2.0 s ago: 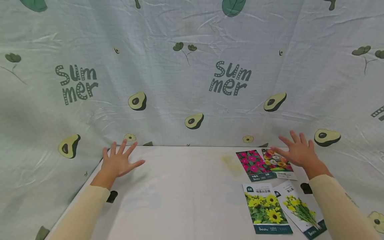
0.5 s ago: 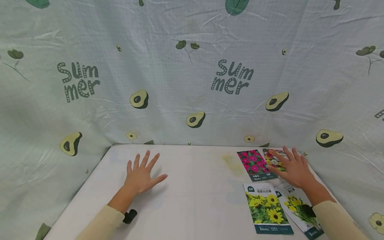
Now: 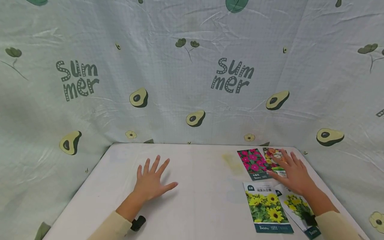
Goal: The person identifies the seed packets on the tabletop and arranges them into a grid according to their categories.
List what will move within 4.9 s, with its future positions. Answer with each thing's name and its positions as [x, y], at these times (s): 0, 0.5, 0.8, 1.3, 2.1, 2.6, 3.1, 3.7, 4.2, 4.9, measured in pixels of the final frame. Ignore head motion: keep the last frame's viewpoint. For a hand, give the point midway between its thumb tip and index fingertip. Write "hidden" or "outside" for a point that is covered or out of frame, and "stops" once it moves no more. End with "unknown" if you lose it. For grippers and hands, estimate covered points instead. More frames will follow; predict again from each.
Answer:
left hand: [170, 171] [182, 177] [189, 180] [206, 185] [230, 199] [245, 204] [255, 209] [265, 211] [270, 210] [272, 210]
right hand: [268, 165] [269, 173] [270, 176] [269, 182] [273, 188] [275, 191] [277, 193] [277, 197] [273, 198] [274, 198]

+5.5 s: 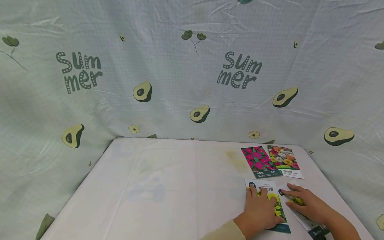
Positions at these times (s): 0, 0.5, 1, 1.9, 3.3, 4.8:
sunflower seed packet: [266, 205] [265, 205] [262, 205] [254, 206] [248, 205] [237, 203]
left hand: [278, 211] [277, 210] [275, 211] [267, 212] [261, 211] [249, 209]

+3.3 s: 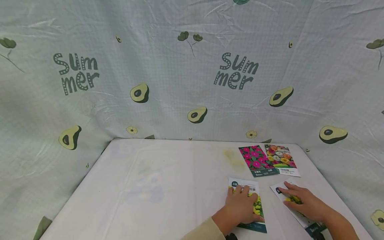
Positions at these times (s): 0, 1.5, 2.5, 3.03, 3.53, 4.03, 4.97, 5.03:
sunflower seed packet: [246, 203] [235, 202] [227, 202] [222, 202] [218, 202] [214, 202] [207, 201] [206, 201]
left hand: [259, 209] [247, 208] [239, 207] [235, 207] [231, 206] [226, 206] [219, 205] [218, 205]

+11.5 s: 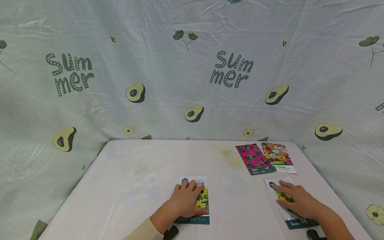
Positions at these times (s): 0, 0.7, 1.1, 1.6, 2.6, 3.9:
yellow flowering greens seed packet: [290, 202] [289, 202] [288, 201] [285, 201] [282, 201] [270, 200]
right hand: [270, 195] [269, 195] [269, 194] [267, 195] [263, 194] [251, 194]

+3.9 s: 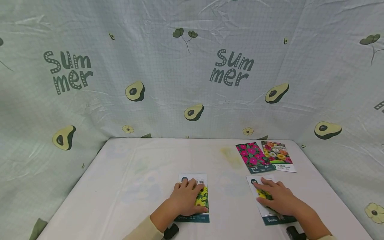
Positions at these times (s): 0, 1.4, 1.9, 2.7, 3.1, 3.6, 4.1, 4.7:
yellow flowering greens seed packet: [269, 199] [258, 199] [254, 198] [251, 198] [247, 197] [243, 197] [240, 197] [236, 197]
right hand: [251, 192] [240, 192] [238, 192] [234, 192] [231, 192] [227, 191] [224, 191] [220, 191]

